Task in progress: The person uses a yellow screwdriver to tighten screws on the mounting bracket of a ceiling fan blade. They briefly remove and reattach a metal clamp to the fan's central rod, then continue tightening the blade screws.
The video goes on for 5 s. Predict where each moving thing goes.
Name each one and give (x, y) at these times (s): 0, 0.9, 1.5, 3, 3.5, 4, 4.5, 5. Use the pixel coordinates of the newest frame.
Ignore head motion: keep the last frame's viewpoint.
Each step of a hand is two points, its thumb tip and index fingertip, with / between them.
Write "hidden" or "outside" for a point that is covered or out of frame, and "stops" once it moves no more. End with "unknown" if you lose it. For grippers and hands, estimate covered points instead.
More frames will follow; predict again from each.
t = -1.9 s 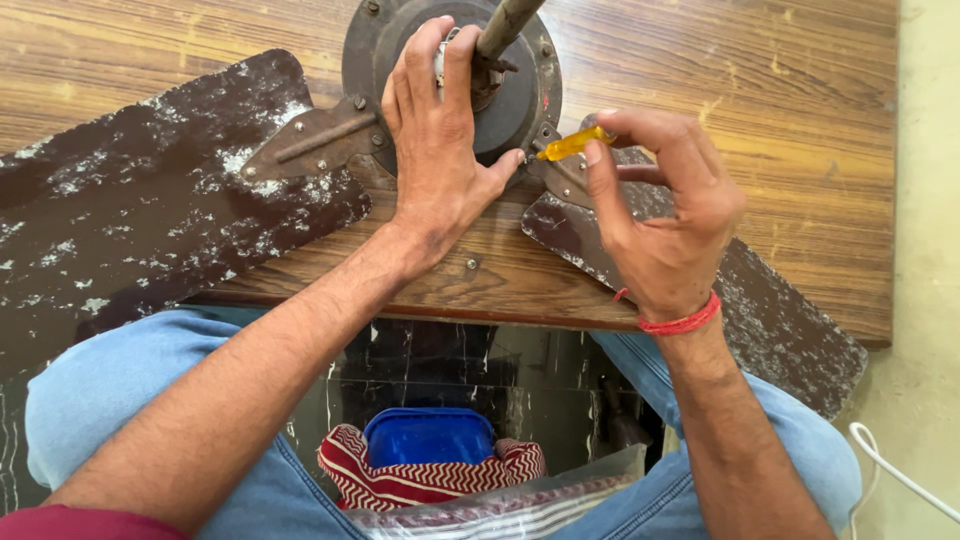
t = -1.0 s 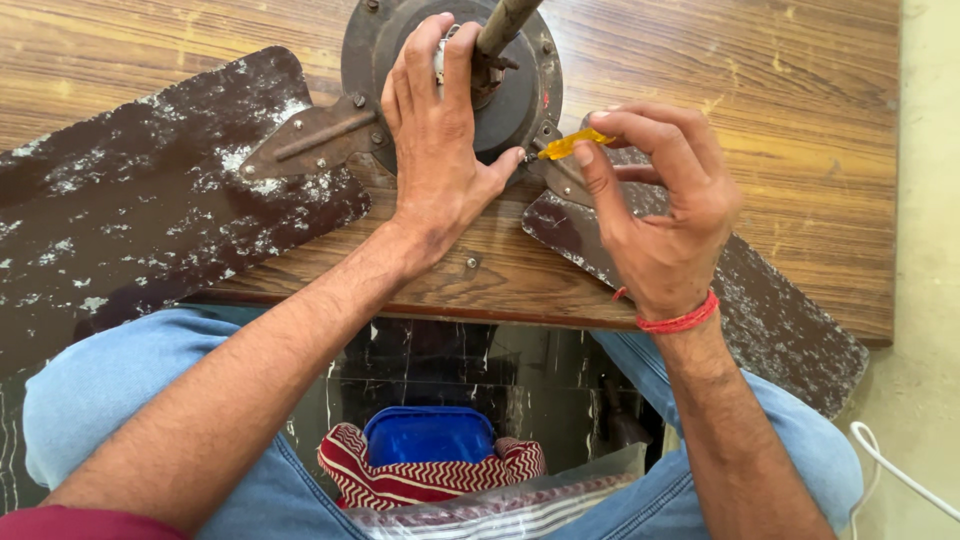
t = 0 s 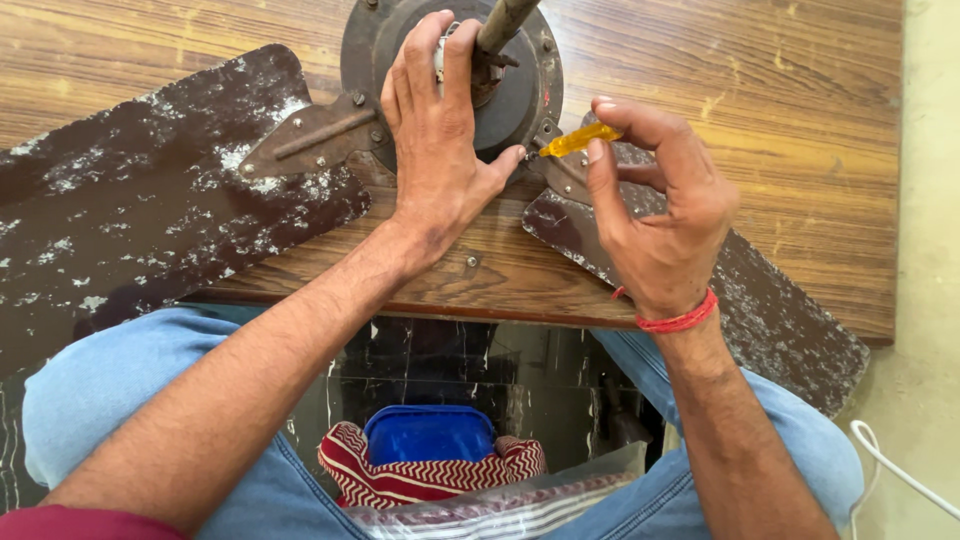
yellow screwdriver: (576, 139) (599, 182) hidden (582, 179) (582, 181) (581, 184) (581, 186) (628, 144)
brown fan blade with bracket: (726, 287) (726, 287) (726, 287) (726, 287) (726, 287) (726, 287) (726, 287) (753, 279)
small metal screw: (530, 156) (532, 154) (527, 155) (535, 168) (514, 202) (497, 231) (482, 255) (482, 255)
right hand: (595, 141)/(606, 116) (560, 164)/(556, 139) (528, 163)/(535, 144) (546, 175)/(546, 160) (498, 271)/(491, 256) (483, 274)/(482, 253) (534, 198)/(548, 162) (587, 161)/(610, 129)

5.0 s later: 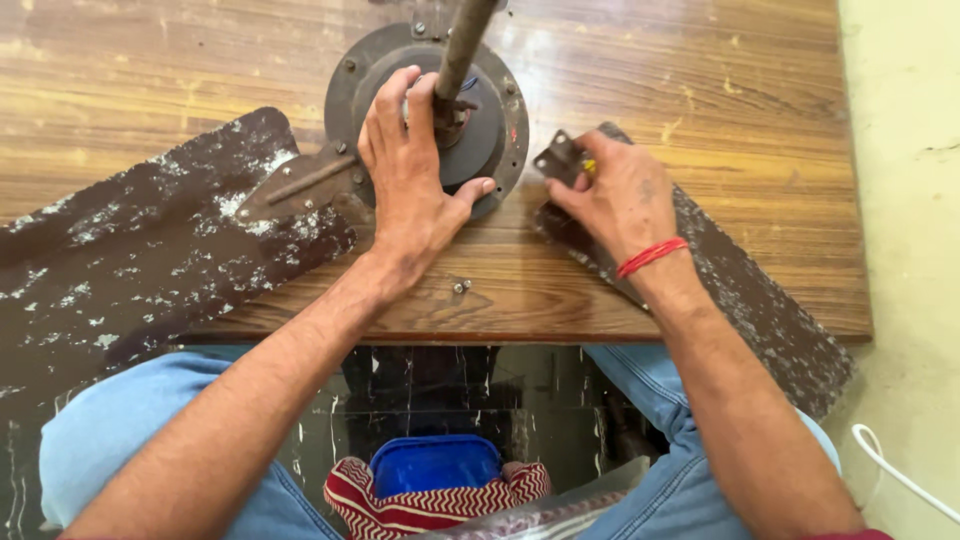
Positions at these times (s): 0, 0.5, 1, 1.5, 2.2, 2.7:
yellow screwdriver: (590, 166) (632, 137) (632, 127) (601, 117) (564, 130) (560, 132)
ceiling fan with motor and rod: (429, 120) (441, 126) (451, 111) (446, 109) stops
brown fan blade with bracket: (705, 274) (742, 289) (744, 298) stops
left hand: (493, 183)/(435, 76) (482, 200)/(458, 75) (477, 192)/(469, 67) (481, 162)/(474, 68) (488, 179)/(468, 57) (488, 176)/(468, 54)
right hand: (554, 185)/(572, 154) (610, 134)/(618, 100) (633, 103)/(638, 60) (603, 99)/(619, 79) (557, 122)/(568, 106) (555, 127)/(555, 109)

